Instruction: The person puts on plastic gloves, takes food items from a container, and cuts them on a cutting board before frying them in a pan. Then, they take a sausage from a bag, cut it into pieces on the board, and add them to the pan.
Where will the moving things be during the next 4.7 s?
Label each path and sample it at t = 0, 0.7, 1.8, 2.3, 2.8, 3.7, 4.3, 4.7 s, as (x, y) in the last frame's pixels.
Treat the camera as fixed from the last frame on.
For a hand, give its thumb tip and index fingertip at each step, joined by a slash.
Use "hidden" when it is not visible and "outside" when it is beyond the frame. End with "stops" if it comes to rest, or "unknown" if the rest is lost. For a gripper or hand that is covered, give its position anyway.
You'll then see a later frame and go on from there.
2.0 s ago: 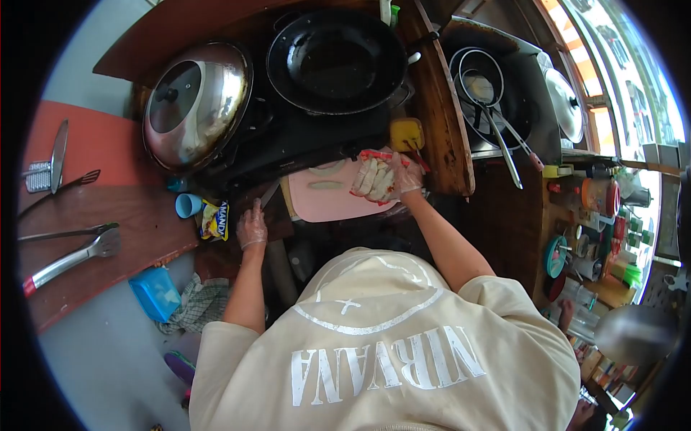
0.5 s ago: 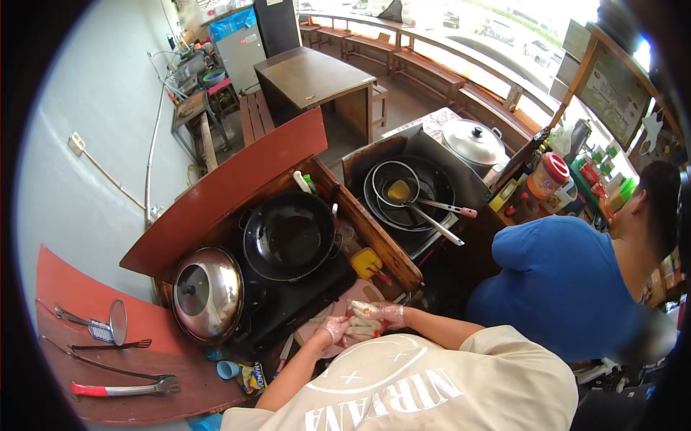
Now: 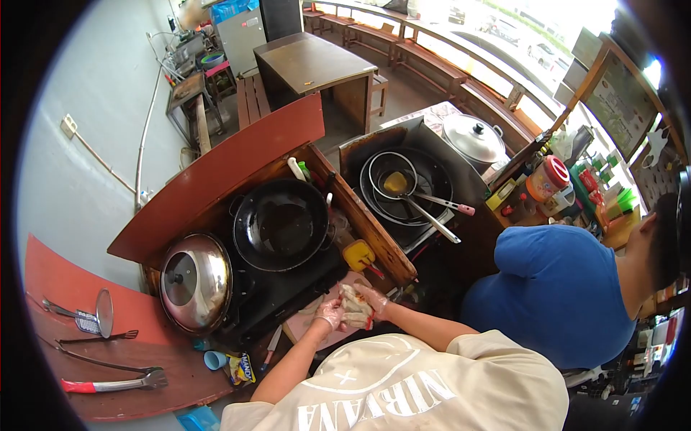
red-edged plastic food packet: (355, 306) (343, 302) (343, 315) (343, 308) (340, 311) (343, 304) (342, 301) (342, 307)
left hand: (345, 305)/(346, 302) (338, 303)/(332, 302) (339, 327)/(339, 327) (342, 319)/(336, 315) (336, 315)/(330, 309) (337, 311)/(336, 304) (340, 310)/(331, 305) (339, 311)/(337, 307)
right hand: (354, 288)/(345, 296) (345, 295)/(336, 293) (343, 306)/(337, 302) (343, 299)/(335, 296) (345, 299)/(337, 295) (350, 293)/(342, 291) (352, 290)/(341, 292) (351, 298)/(340, 292)

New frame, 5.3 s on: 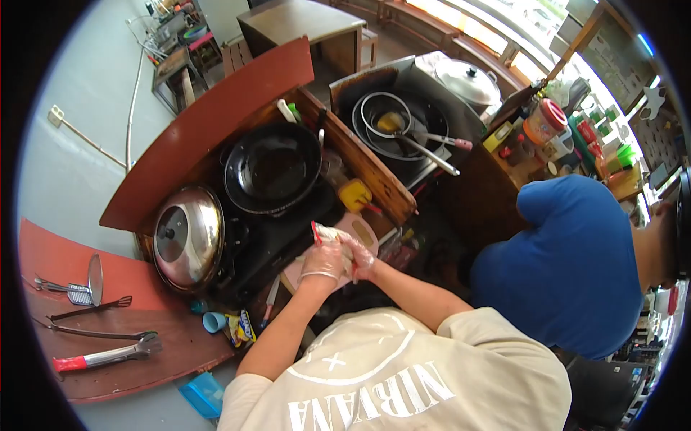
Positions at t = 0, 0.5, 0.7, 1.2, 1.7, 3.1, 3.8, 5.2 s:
red-edged plastic food packet: (330, 241) (340, 232) (340, 234) (338, 224) (343, 220) (318, 309) (365, 426) hidden
bunch of pale food sticks: hidden hidden hidden (335, 235) (315, 220) (315, 252) stops
left hand: (338, 258)/(335, 249) (331, 239)/(328, 232) (333, 241)/(331, 233) (330, 227)/(327, 221) (305, 222)/(304, 210) (308, 308)/(301, 302) (363, 421)/(360, 426) (366, 408)/(363, 407)
right hand: (342, 235)/(327, 240) (351, 227)/(338, 226) (352, 222)/(338, 220) (347, 218)/(337, 212) (354, 218)/(342, 209) (337, 320)/(311, 308) (365, 331)/(356, 333) (368, 322)/(363, 319)

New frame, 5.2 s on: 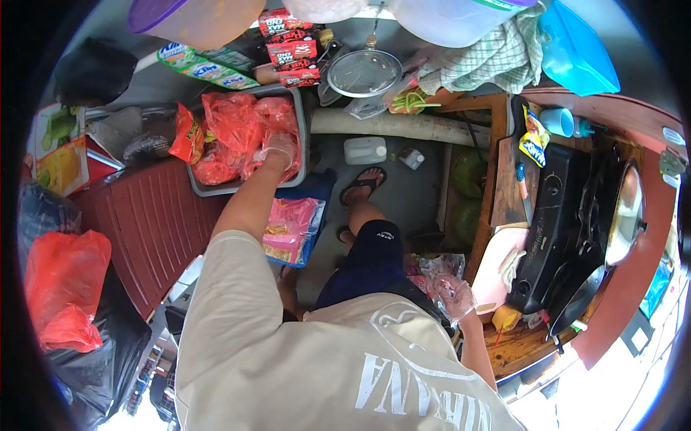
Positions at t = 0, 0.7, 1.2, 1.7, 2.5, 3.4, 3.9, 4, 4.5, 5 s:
knife with blue and pink handle: (524, 191) (524, 191) (524, 191) (524, 191) (521, 198) (504, 251) (497, 250) (495, 249) (491, 251) (488, 255)
clear plastic bag of white food balls: hidden (278, 159) (255, 163) (249, 165) (508, 267) (524, 210) stops
left hand: (286, 152)/(288, 145) (269, 154)/(260, 158) (247, 171)/(250, 165) (229, 171)/(245, 149) (525, 197)/(534, 198) (504, 261)/(519, 256) (495, 259)/(509, 258) (494, 257)/(506, 257) (490, 259)/(499, 259) (487, 262)/(495, 263)
right hand: (441, 289)/(443, 280) (445, 280)/(447, 272) (448, 279)/(448, 270) (449, 272)/(449, 258) (510, 277)/(505, 266) (500, 265)/(496, 265) (488, 263)/(482, 263) stops

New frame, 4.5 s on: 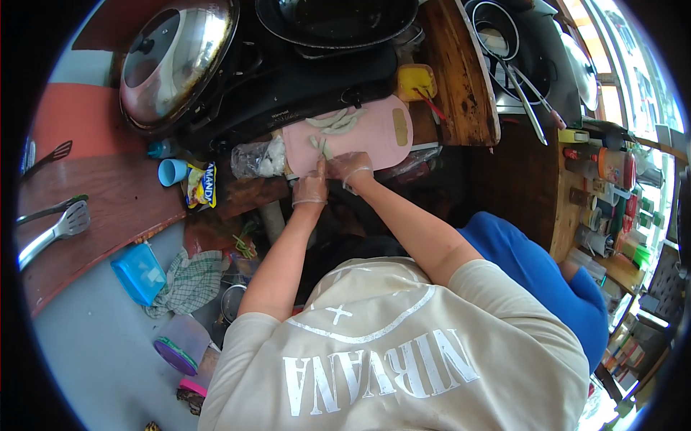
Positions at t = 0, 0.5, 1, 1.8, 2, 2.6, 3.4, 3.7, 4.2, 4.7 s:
knife with blue and pink handle: (322, 158) (326, 163) (320, 162) (323, 158) (328, 164) (337, 153) (345, 155) (348, 162) (356, 157) (356, 142)
bunch of pale food sticks: (335, 121) (335, 121) (335, 121) (335, 121) (335, 121) (339, 142) (338, 144) (336, 144) (341, 132) (353, 138)
left hand: (322, 176)/(320, 160) (325, 181)/(325, 165) (320, 179)/(317, 162) (325, 179)/(322, 160) (329, 180)/(327, 165) (339, 169)/(337, 149) (345, 172)/(343, 155) (347, 175)/(346, 163) (354, 174)/(354, 161) (354, 159)/(353, 142)
right hand: (332, 163)/(336, 170) (333, 166)/(338, 167) (344, 149)/(346, 152) (364, 136)/(367, 138) (364, 151)/(366, 152) (354, 164)/(359, 164) (358, 164)/(359, 162) (358, 159)/(362, 154) (367, 130)/(369, 124) (365, 157)/(369, 156)

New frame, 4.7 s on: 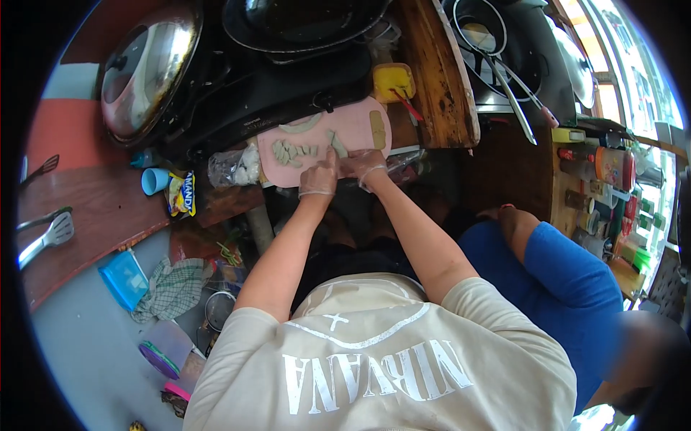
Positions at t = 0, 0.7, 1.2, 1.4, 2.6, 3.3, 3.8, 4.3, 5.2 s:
knife with blue and pink handle: (331, 148) (343, 155) (324, 170) (349, 163) (341, 141) (347, 151) (268, 164) (296, 137) (286, 156)
bunch of pale food sticks: (327, 143) (330, 143) (307, 145) (298, 142) (330, 142) (329, 142) (312, 145) (327, 142) (353, 139)
left hand: (328, 166)/(327, 148) (336, 173)/(337, 156) (322, 185)/(320, 167) (349, 177)/(352, 164) (340, 165)/(339, 142) (345, 167)/(345, 151) (285, 178)/(274, 161) (297, 153)/(296, 141) (357, 129)/(355, 123)
right hand: (340, 163)/(345, 162) (348, 161)/(345, 166) (345, 144)/(349, 150) (315, 121)/(325, 124) (356, 154)/(352, 158) (356, 153)/(356, 157) (359, 141)/(359, 140) (350, 138)/(350, 131) (358, 123)/(351, 122)

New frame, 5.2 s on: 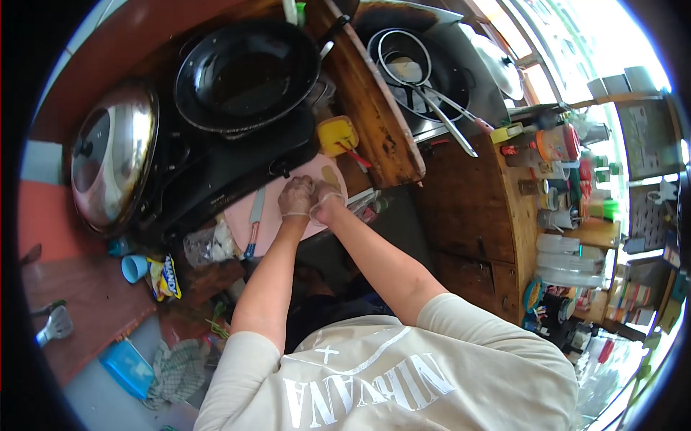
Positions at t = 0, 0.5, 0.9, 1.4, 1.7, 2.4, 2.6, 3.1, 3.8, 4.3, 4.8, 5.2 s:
clear plastic bag of white food balls: (209, 244) (209, 244) (209, 244) (209, 244) (209, 244) (209, 244) (209, 244) (209, 244) (209, 244) (209, 244) (206, 247) (261, 232)
bunch of pale food sticks: (312, 197) (313, 198) (363, 136) (418, 75) (406, 88) stops
left hand: (314, 187)/(311, 182) (327, 184)/(319, 182) (444, 89)/(434, 86) (438, 90)/(433, 81) (406, 85)/(398, 71) (307, 204)/(300, 195) (304, 204)/(298, 197) (302, 199)/(300, 196) (446, 96)/(441, 91) (354, 176)/(350, 168) (229, 244)/(213, 238) (264, 242)/(247, 226)
right hand: (314, 182)/(306, 182) (315, 180)/(305, 180) (406, 88)/(406, 85) (425, 65)/(421, 67) (513, 72)/(499, 64) (436, 160)/(429, 164) (430, 152)/(424, 153) (426, 148)/(421, 149) (430, 160)/(420, 167) (428, 185)/(423, 189) (367, 234)/(366, 232) (267, 212)/(260, 221)

